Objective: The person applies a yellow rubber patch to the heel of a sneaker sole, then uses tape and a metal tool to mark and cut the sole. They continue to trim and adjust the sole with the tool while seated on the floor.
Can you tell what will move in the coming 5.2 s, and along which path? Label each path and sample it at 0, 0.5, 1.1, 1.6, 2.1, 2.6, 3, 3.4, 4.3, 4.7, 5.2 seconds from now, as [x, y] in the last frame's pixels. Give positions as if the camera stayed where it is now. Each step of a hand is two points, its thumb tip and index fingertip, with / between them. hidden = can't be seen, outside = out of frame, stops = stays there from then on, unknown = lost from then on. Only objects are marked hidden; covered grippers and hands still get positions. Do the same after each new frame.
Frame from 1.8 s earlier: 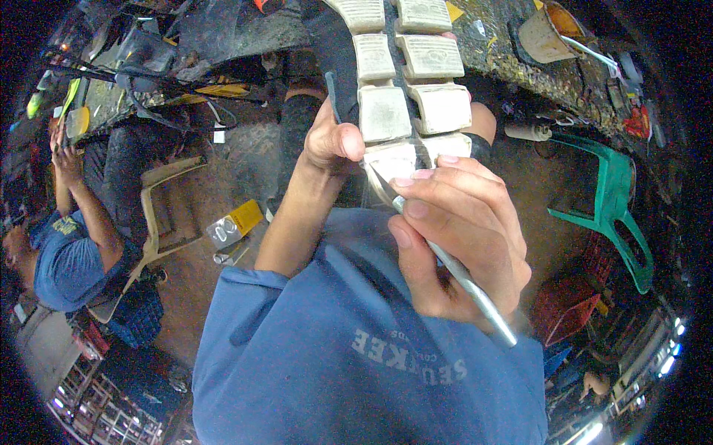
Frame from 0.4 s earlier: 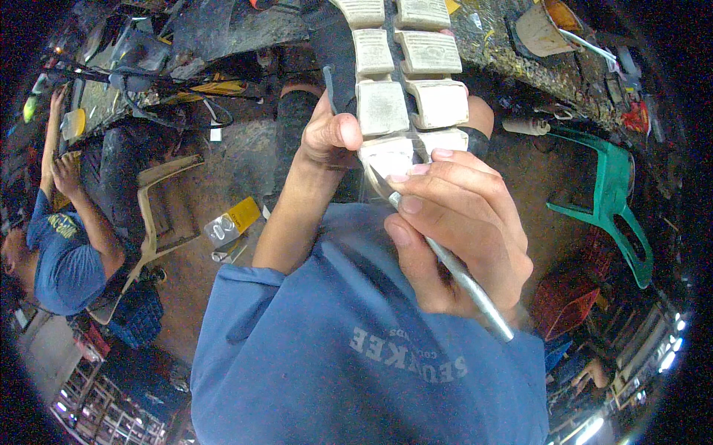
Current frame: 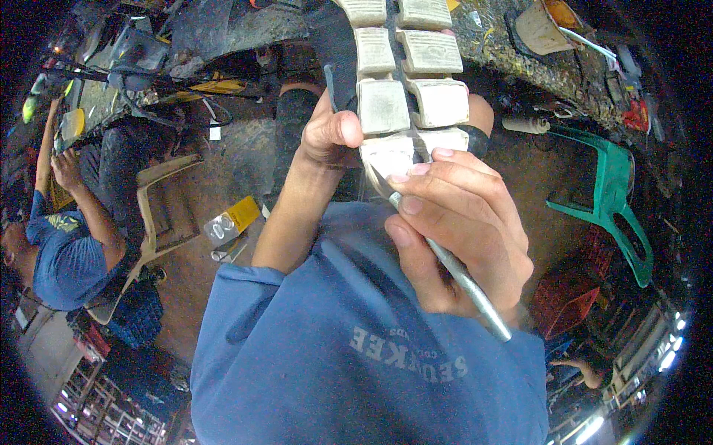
black sneaker with white segmented sole: [396, 60] [397, 60] [398, 61] [400, 64] [403, 64] [403, 67] [403, 69] [404, 70] stops
silver pen-shaped metal tool: [444, 258] [446, 260] [445, 262] [446, 264] [446, 263] [445, 265] [442, 267] [443, 270] [446, 273] stops
right hand: [394, 220]/[415, 201] [394, 223]/[415, 203] [392, 226]/[412, 207] [395, 229]/[413, 213] [397, 227]/[413, 210] [398, 231]/[406, 213] [395, 232]/[405, 216] [398, 233]/[408, 219] [395, 239]/[413, 229] [396, 242]/[411, 230] [396, 245]/[411, 232]

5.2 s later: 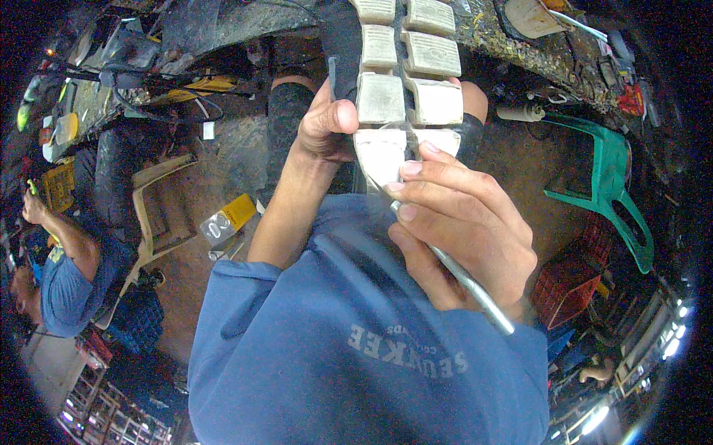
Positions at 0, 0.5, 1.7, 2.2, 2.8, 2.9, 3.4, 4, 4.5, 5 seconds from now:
black sneaker with white segmented sole: [398, 57] [398, 60] [405, 66] [407, 69] [412, 73] [414, 74] [417, 77] [422, 81] [427, 86] [431, 90]
silver pen-shaped metal tool: [447, 260] [447, 265] [455, 278] [456, 279] [460, 283] [460, 283] [467, 292] [475, 299] [477, 304] [480, 307]
piece of clear tape: [381, 159] [380, 163] [383, 173] [384, 175] [385, 179] [386, 180] [387, 183] [389, 186] [391, 190] [393, 191]
left hand: [342, 115]/[406, 58] [342, 118]/[406, 60] [349, 121]/[412, 71] [355, 125]/[414, 74] [359, 131]/[417, 68] [357, 131]/[416, 69] [354, 137]/[409, 70] [351, 137]/[413, 75] [366, 145]/[420, 76] [369, 145]/[420, 77]
right hand: [391, 229]/[406, 213] [395, 233]/[406, 216] [406, 250]/[419, 237] [412, 261]/[416, 235] [424, 269]/[418, 237] [421, 269]/[418, 238] [417, 263]/[417, 243] [422, 263]/[422, 243] [427, 261]/[425, 251] [428, 262]/[430, 250]

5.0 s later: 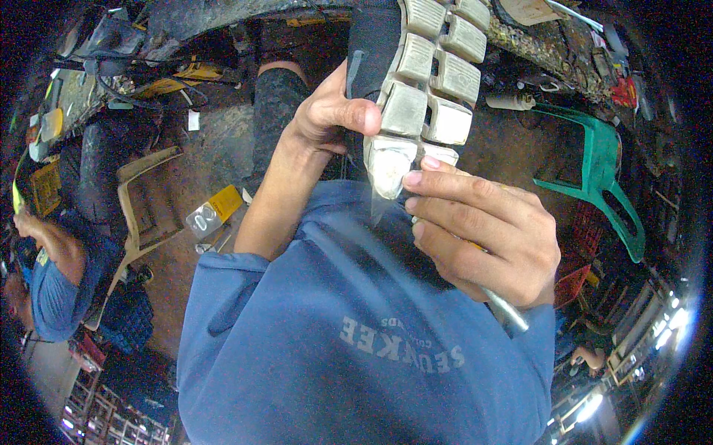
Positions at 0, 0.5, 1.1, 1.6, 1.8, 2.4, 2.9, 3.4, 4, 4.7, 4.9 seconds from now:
black sneaker with white segmented sole: [429, 68] [432, 72] [433, 72] [365, 10] [348, 10] [352, 15] [353, 16] [356, 16] stops
silver pen-shaped metal tool: [486, 290] [469, 253] [469, 253] [536, 200] [490, 216] [483, 211] [481, 204] [481, 205] [479, 212] [475, 218] [476, 219]
piece of clear tape: [389, 171] [391, 174] [391, 174] [375, 135] [377, 135] [386, 141] [388, 142] stops
left hand: [366, 122]/[416, 57] [371, 129]/[420, 59] [372, 129]/[420, 63] [323, 80]/[393, 25] [324, 94]/[375, 13] [336, 112]/[373, 28] [342, 119]/[368, 28] [323, 117]/[368, 31] [331, 119]/[374, 33] [338, 120]/[369, 29] [331, 118]/[366, 30]
right hand: [429, 244]/[431, 231] [441, 262]/[435, 235] [445, 266]/[434, 239] [502, 186]/[513, 155] [448, 189]/[473, 169] [428, 173]/[456, 153] [424, 168]/[452, 146] [429, 170]/[454, 150] [428, 173]/[456, 160] [431, 178]/[454, 169] [431, 181]/[454, 172]

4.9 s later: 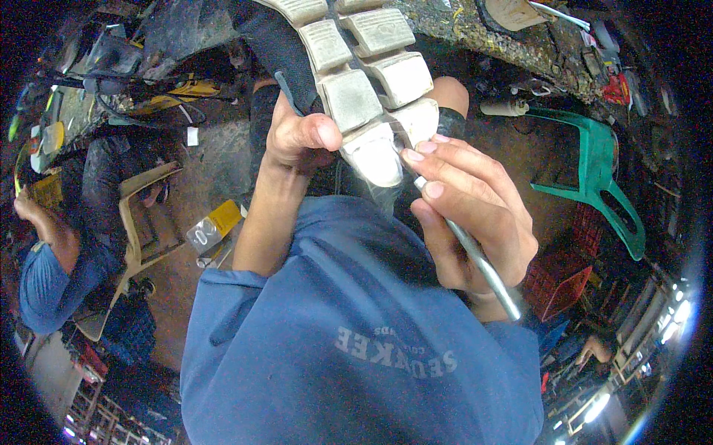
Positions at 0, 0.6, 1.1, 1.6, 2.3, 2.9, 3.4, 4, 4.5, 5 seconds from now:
black sneaker with white segmented sole: [342, 40] [340, 39] [338, 37] [339, 38] [339, 39] [340, 41] [347, 45] [344, 40] [287, 56] [285, 85]
silver pen-shaped metal tool: [459, 231] [457, 234] [457, 239] [458, 245] [458, 250] [463, 253] [482, 244] [493, 228] [496, 206] [476, 221]
piece of clear tape: [377, 162] [374, 161] [372, 157] [370, 158] [369, 159] [369, 161] [375, 168] [374, 159] [405, 136] [406, 134]
left hand: [318, 138]/[353, 48] [311, 132]/[353, 49] [302, 127]/[351, 45] [296, 125]/[353, 51] [290, 125]/[353, 55] [302, 129]/[355, 53] [316, 142]/[357, 53] [320, 130]/[360, 54] [371, 167]/[313, 3] [372, 179]/[322, 14]
right hand: [416, 196]/[435, 187] [411, 217]/[425, 183] [414, 224]/[426, 191] [424, 243]/[426, 198] [426, 258]/[426, 204] [417, 223]/[435, 212] [424, 214]/[442, 211] [451, 216]/[467, 191] [434, 174]/[471, 160] [418, 178]/[453, 157]

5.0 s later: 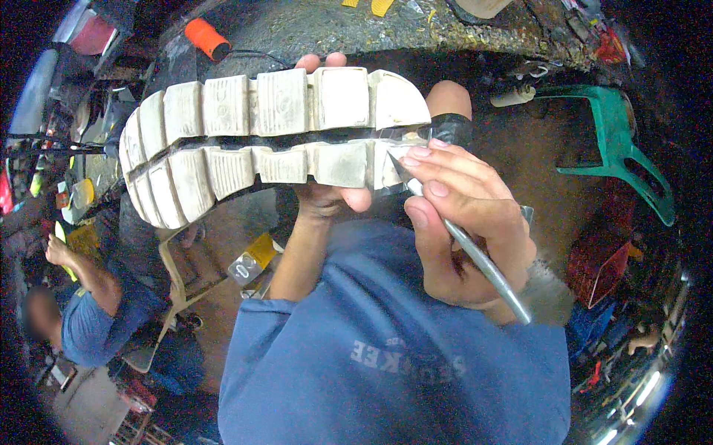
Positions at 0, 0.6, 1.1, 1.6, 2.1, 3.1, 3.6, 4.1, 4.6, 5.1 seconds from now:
silver pen-shaped metal tool: [459, 236] [461, 237] [459, 240] [455, 237] [454, 231] [449, 235] [447, 237] [447, 242] [446, 249] [444, 257]
right hand: [402, 203]/[421, 181] [412, 204]/[437, 186] [406, 208]/[430, 189] [402, 204]/[429, 185] [401, 199]/[426, 178] [398, 200]/[422, 185] [398, 206]/[423, 190] [398, 213]/[419, 192] [398, 219]/[416, 196] [393, 228]/[411, 209]

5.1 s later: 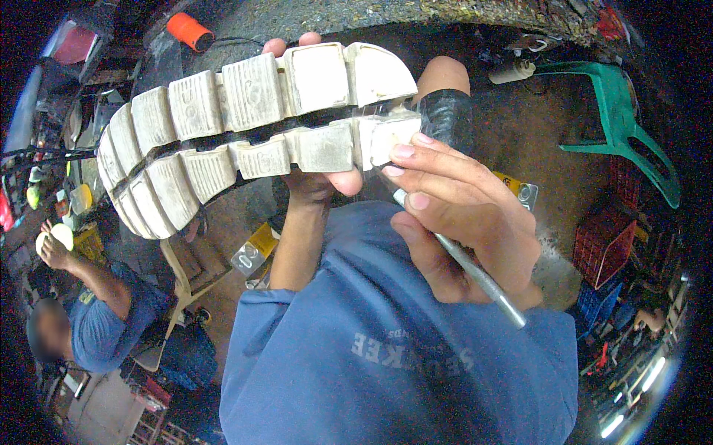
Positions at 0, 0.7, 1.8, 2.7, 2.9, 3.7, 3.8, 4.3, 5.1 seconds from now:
black sneaker with white segmented sole: [256, 132] [257, 136] [261, 145] [267, 98] [279, 82] [311, 73] [312, 69] [315, 65] [317, 65]
silver pen-shaped metal tool: [451, 247] [462, 252] [477, 264] [504, 195] [539, 212] [468, 164] [468, 160] [481, 158] [463, 195]
piece of clear tape: [388, 140] [386, 145] [381, 159] [379, 165] [390, 150] [394, 183] stops
left hand: [348, 200]/[272, 46] [351, 197]/[267, 49] [288, 183]/[285, 66] [321, 184]/[305, 54] [319, 167]/[333, 62] [346, 183]/[361, 80] [342, 178]/[361, 74] [341, 176]/[356, 67] [337, 171]/[359, 67]
right hand: [394, 216]/[414, 195] [398, 221]/[411, 203] [406, 242]/[413, 218] [456, 188]/[455, 152] [512, 173]/[479, 126] [408, 156]/[414, 144] [407, 154]/[415, 143] [411, 159]/[421, 143] [410, 167]/[423, 149]

